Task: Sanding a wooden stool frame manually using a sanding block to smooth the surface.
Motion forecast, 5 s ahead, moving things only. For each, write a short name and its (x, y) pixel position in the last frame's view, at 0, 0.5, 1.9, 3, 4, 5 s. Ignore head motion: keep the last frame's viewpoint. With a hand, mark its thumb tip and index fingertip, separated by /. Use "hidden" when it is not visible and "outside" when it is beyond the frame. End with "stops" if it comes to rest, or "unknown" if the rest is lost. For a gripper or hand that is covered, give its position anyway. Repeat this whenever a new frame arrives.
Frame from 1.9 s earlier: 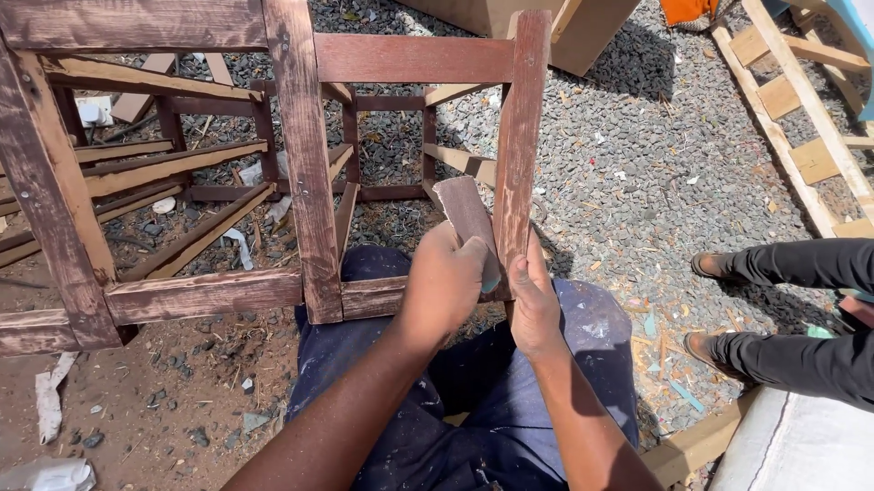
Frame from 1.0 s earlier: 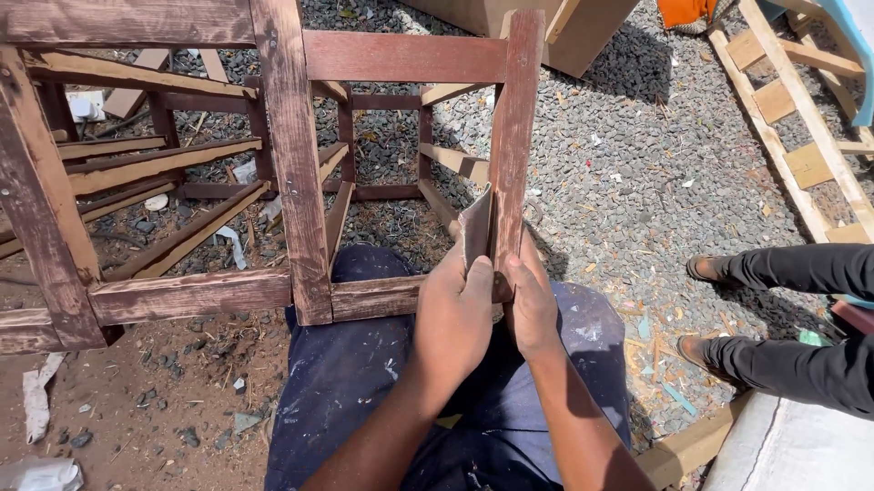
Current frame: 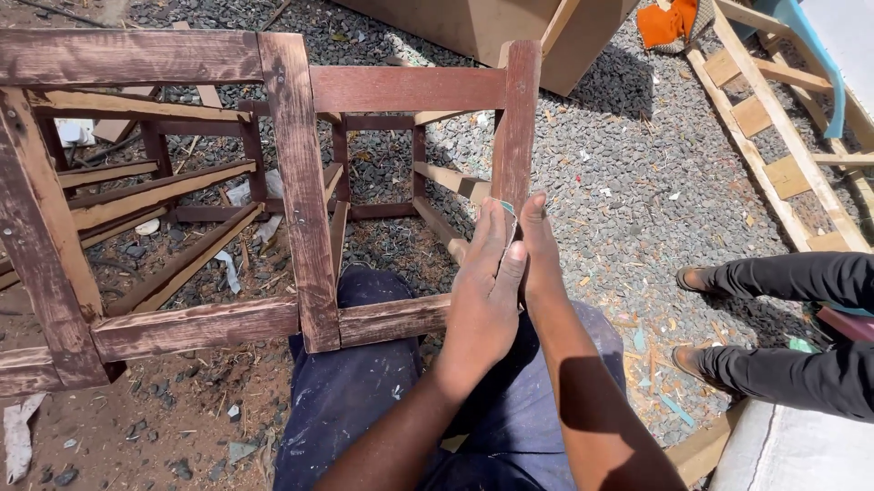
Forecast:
brown wooden stool frame: (294, 191) (301, 194) (264, 207) (275, 206) (296, 207) (294, 192)
sanding block: (505, 235) (501, 166) (496, 179) (497, 165) (513, 157) (501, 192)
left hand: (521, 241)/(498, 203) (511, 170)/(497, 133) (513, 192)/(505, 151) (511, 181)/(506, 138) (526, 165)/(507, 128) (512, 204)/(511, 174)
right hand: (530, 194)/(527, 190) (533, 206)/(519, 183) (513, 209)/(504, 182) (518, 201)/(516, 175) (534, 205)/(527, 179) (527, 201)/(512, 177)

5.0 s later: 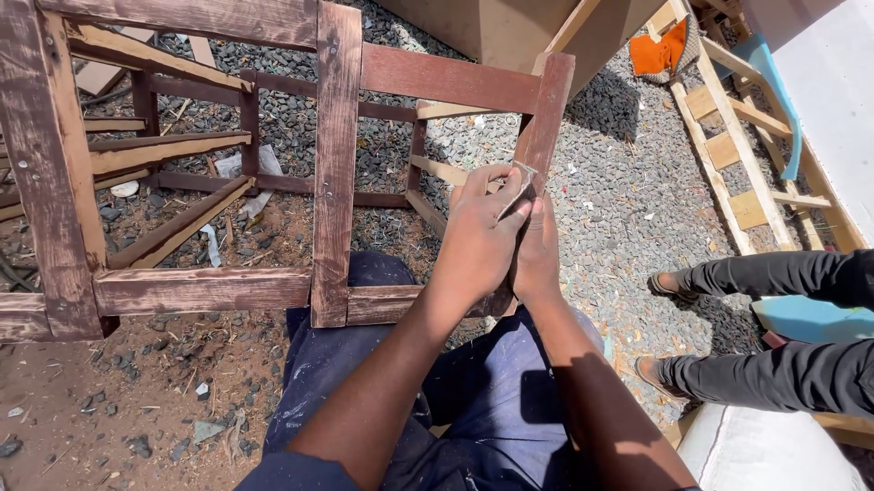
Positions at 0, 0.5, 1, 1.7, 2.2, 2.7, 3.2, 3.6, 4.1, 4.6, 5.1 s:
brown wooden stool frame: (300, 170) (297, 174) (307, 159) (309, 163) (308, 175) (297, 171) (292, 164) (291, 171) (282, 178) (294, 180) (294, 180)
sanding block: (516, 194) (507, 247) (539, 195) (530, 232) (519, 190) (520, 160) (503, 235) (502, 221) (515, 148) (430, 189) (445, 194)
left hand: (527, 207)/(527, 177) (520, 272)/(514, 226) (581, 205)/(521, 163) (573, 252)/(510, 209) (527, 215)/(515, 163) (529, 183)/(518, 139) (516, 248)/(510, 211) (519, 238)/(509, 199) (527, 158)/(516, 127) (444, 198)/(440, 194) (456, 198)/(449, 204)
right hand: (537, 206)/(521, 180) (536, 205)/(525, 180) (534, 219)/(520, 197) (548, 205)/(502, 193) (555, 205)/(511, 189) (555, 204)/(507, 189) (547, 208)/(505, 197) (540, 210)/(502, 202) (540, 206)/(501, 191) (547, 203)/(567, 158) (518, 298)/(501, 293)

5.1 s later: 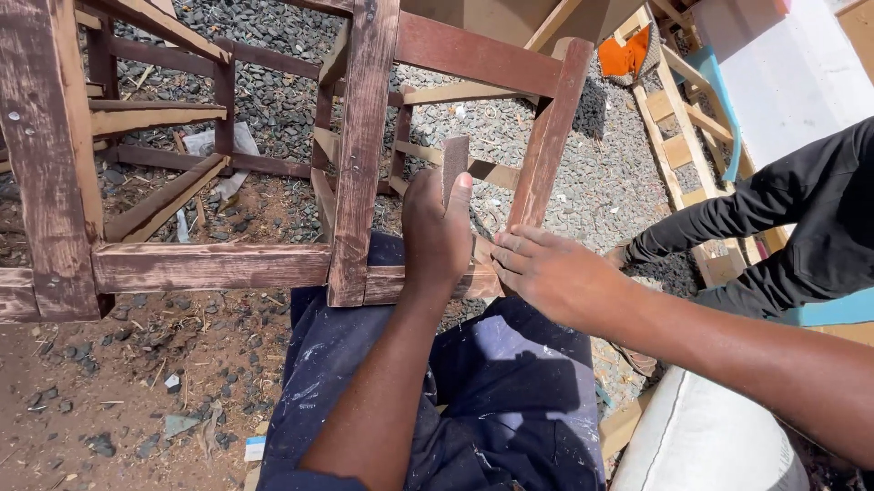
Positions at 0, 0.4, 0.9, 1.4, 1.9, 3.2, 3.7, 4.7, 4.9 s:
brown wooden stool frame: (294, 150) (294, 150) (294, 150) (294, 150) (294, 150) (294, 150) (294, 150) (272, 173) (274, 166)
sanding block: (455, 170) (470, 177) (473, 181) (476, 182) (485, 184) (471, 191) (536, 228) (541, 237) (567, 117)
left hand: (468, 174)/(456, 181) (474, 185)/(468, 197) (480, 186)/(467, 188) (483, 186)/(472, 193) (485, 193)/(478, 213) (471, 176)/(477, 198) (546, 239)/(543, 208) (548, 59)/(500, 79) (561, 31)/(544, 22)
right hand: (524, 276)/(506, 271) (569, 165)/(532, 125) (524, 261)/(504, 264) (524, 259)/(497, 250) (526, 190)/(521, 140) (461, 310)/(471, 273) (495, 279)/(543, 196) (536, 212)/(563, 201) (574, 89)/(603, 90)

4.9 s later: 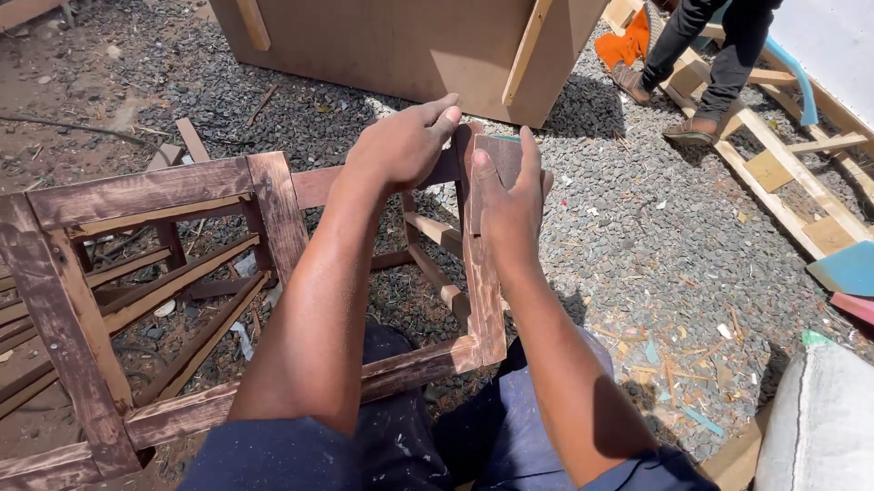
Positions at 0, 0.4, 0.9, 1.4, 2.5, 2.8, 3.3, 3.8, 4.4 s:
brown wooden stool frame: (273, 286) (268, 279) (248, 270) (254, 269) (269, 269) stops
sanding block: (496, 175) (497, 270) (482, 191) (480, 164) (483, 123) (486, 246) (480, 130) (491, 231) (490, 146)
left hand: (455, 110)/(450, 100) (455, 87)/(456, 126) (449, 91)/(453, 130) (445, 92)/(451, 128) (455, 76)/(458, 122) (468, 124)/(463, 132) (455, 93)/(453, 134) (454, 133)/(467, 120) (457, 166)/(475, 126)
right hand: (485, 154)/(526, 136) (478, 244)/(520, 223) (455, 177)/(508, 140) (458, 146)/(505, 113) (481, 129)/(512, 72) (475, 227)/(516, 191) (466, 119)/(499, 82) (475, 199)/(513, 181) (467, 115)/(513, 97)

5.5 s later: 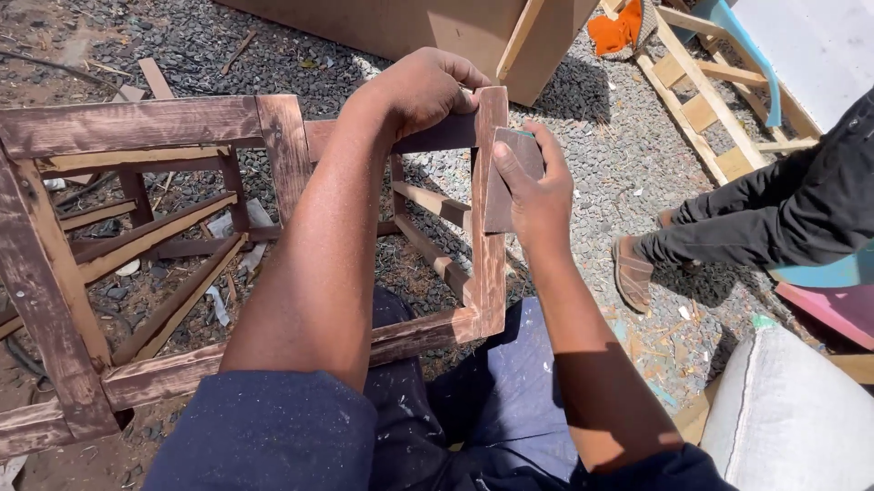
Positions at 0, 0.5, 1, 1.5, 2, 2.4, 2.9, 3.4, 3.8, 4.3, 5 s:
brown wooden stool frame: (259, 239) (250, 234) (254, 237) (263, 243) (258, 241) (265, 239) (247, 239) (231, 206) (193, 135) (178, 110) (232, 338)
sanding block: (511, 177) (515, 126) (502, 121) (509, 186) (503, 110) (506, 99) (503, 287) (394, 329) (385, 183) (398, 154) (383, 213)
left hand: (463, 108)/(488, 96) (469, 112)/(492, 96) (450, 139)/(488, 97) (455, 143)/(487, 96) (457, 142)/(476, 99) (465, 141)/(471, 125) (437, 179)/(450, 117) (305, 333)/(293, 288) (342, 154)/(329, 122) (355, 130)/(332, 52) (342, 244)/(305, 200)
right hand: (498, 154)/(524, 126) (500, 108)/(522, 67) (487, 100)/(508, 66) (493, 163)/(517, 135) (480, 98)/(498, 54) (481, 93)/(493, 44) (476, 285)/(518, 221) (387, 327)/(417, 271) (386, 181)/(395, 132) (400, 150)/(411, 67) (386, 192)/(383, 173)

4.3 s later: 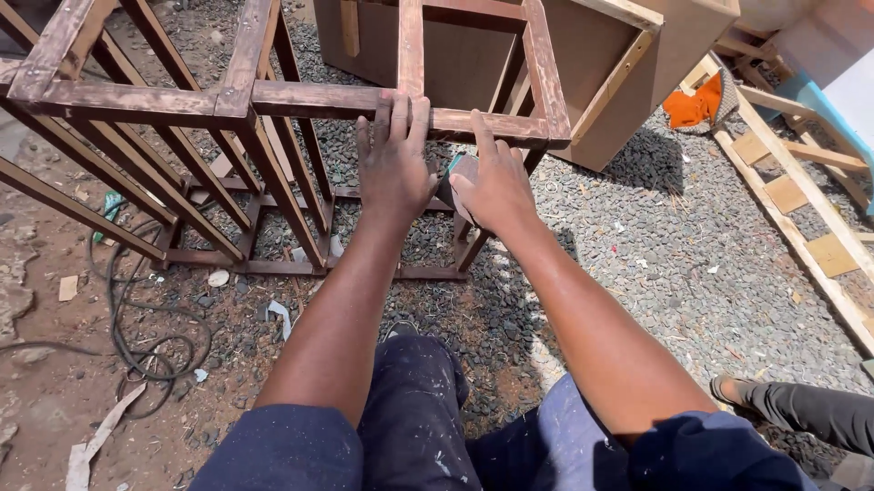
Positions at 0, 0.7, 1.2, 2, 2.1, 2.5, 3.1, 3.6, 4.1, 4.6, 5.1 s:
brown wooden stool frame: (280, 143) (284, 344) stops
sanding block: (459, 184) (441, 230) (374, 302) (255, 468) outside outside outside outside outside outside outside
left hand: (425, 163)/(416, 99) (403, 252)/(377, 214) (312, 286)/(333, 290) (211, 479)/(212, 453) outside outside outside outside outside outside outside
right hand: (461, 180)/(479, 114) (446, 211)/(445, 196) (381, 274)/(381, 256) (237, 479)/(238, 480) outside outside outside outside outside outside outside

